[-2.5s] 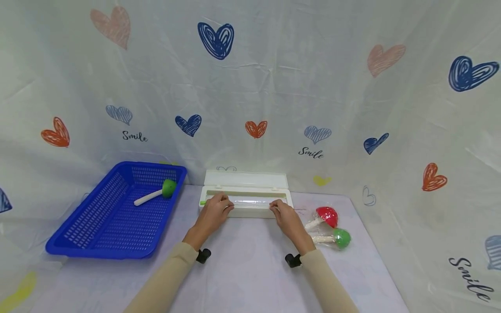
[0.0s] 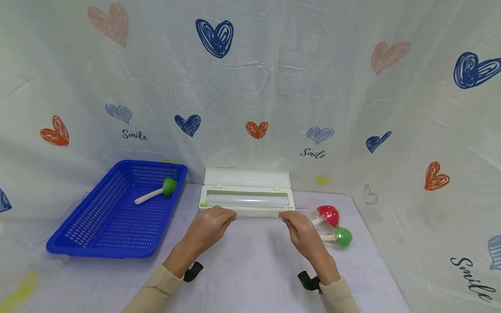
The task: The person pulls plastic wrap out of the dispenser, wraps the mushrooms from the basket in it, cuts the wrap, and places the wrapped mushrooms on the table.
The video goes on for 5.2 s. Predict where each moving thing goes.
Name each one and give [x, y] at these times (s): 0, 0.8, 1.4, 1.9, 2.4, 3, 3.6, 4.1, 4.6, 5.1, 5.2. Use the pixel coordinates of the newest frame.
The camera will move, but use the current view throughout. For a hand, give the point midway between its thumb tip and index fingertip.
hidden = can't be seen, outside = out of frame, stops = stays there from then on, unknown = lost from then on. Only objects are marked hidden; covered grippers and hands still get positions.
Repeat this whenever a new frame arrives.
clear plastic wrap sheet: [257, 211] [259, 205] [260, 200] [255, 218] [251, 243] [245, 243] stops
left hand: [233, 219] [232, 210] [233, 201] [229, 234] [222, 273] [209, 271] [200, 239] [164, 185] [153, 176] [149, 186] [150, 189]
right hand: [280, 221] [282, 212] [286, 202] [285, 232] [278, 271] [278, 265] stops

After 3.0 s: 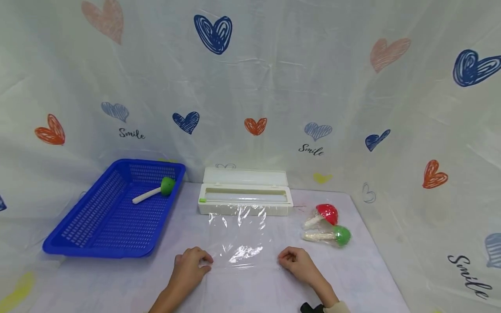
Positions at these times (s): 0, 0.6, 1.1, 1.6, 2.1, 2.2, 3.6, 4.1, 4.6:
green-capped toy mushroom: [157, 190] [157, 190] [157, 190] [157, 190] [157, 190] [162, 187] [156, 179] [162, 177] [204, 196]
left hand: [207, 270] [198, 239] [161, 184] [150, 175] [147, 186] [147, 188] [134, 189] [138, 186] [179, 206]

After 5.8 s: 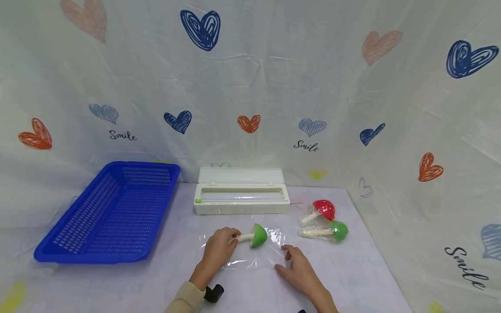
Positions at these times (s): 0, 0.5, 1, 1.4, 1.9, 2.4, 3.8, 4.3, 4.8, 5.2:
green-capped toy mushroom: [251, 236] [252, 236] [252, 237] [252, 237] [249, 237] [246, 238] [245, 234] [246, 232] [247, 228] [246, 227]
clear plastic wrap sheet: [243, 243] [246, 243] [251, 234] [246, 232] [242, 231] [237, 232] [238, 228] [240, 229] [240, 226] [241, 224]
left hand: [236, 242] [237, 243] [238, 245] [238, 246] [237, 246] [217, 266] [213, 231] [220, 242] [225, 236] [226, 238]
right hand: [276, 261] [281, 271] [280, 240] [263, 220] [253, 222] [252, 225] [249, 226] [258, 221] [254, 225] [253, 226]

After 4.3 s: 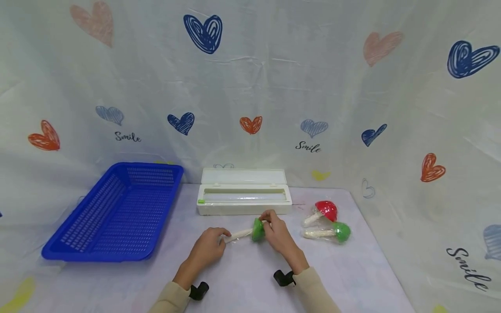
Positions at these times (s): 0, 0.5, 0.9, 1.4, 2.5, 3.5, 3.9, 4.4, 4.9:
green-capped toy mushroom: [248, 232] [249, 228] [249, 227] [247, 222] [247, 216] [252, 219] [252, 221] [254, 224] [256, 227]
clear plastic wrap sheet: [243, 229] [243, 226] [243, 224] [243, 220] [243, 213] [246, 215] [247, 216] [247, 218] [248, 220]
left hand: [223, 242] [228, 236] [229, 238] [225, 227] [225, 226] [226, 227] [226, 228] [226, 231] [228, 235]
right hand: [260, 222] [257, 226] [256, 226] [254, 221] [256, 216] [261, 221] [261, 224] [263, 228] [267, 230]

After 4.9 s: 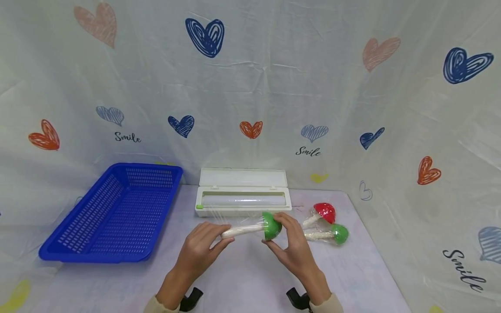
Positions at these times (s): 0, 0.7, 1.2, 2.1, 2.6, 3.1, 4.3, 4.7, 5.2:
green-capped toy mushroom: [256, 228] [255, 242] [249, 243] [247, 224] [245, 223] [241, 224] stops
clear plastic wrap sheet: [248, 221] [248, 233] [244, 229] [244, 223] [240, 222] [230, 225] stops
small green cutter slider: [200, 206] [200, 206] [200, 206] [200, 206] [200, 206] [200, 206] [199, 202] [206, 202] [216, 203]
left hand: [228, 236] [228, 249] [225, 246] [225, 232] [207, 213] [202, 200] [203, 204] stops
right hand: [267, 231] [265, 246] [259, 243] [256, 220] [255, 216] [234, 202] [199, 203] [205, 204] [212, 204]

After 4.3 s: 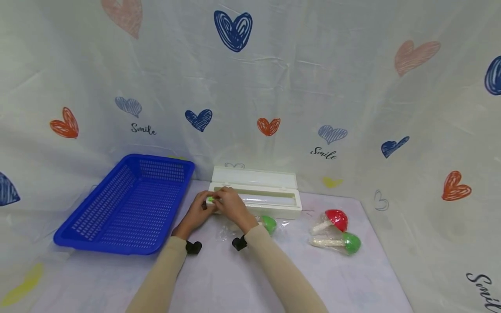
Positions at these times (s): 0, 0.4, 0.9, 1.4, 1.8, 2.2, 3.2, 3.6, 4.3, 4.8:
green-capped toy mushroom: [260, 225] [260, 225] [260, 225] [260, 225] [260, 225] [260, 225] [260, 225] [260, 225] [261, 228] [264, 236]
clear plastic wrap sheet: [243, 227] [243, 227] [243, 227] [243, 227] [243, 227] [243, 227] [243, 227] [243, 227] [260, 231] [263, 237]
small green cutter slider: [211, 200] [218, 200] [227, 201] [233, 201] [249, 202] [258, 203] [296, 207] stops
left hand: [213, 202] [214, 203] [214, 203] [214, 203] [215, 203] [214, 204] [214, 204] [205, 196] [236, 231] [237, 243]
right hand: [210, 200] [216, 201] [223, 202] [225, 203] [244, 205] [251, 206] [292, 208] [290, 205] [270, 229] [272, 235]

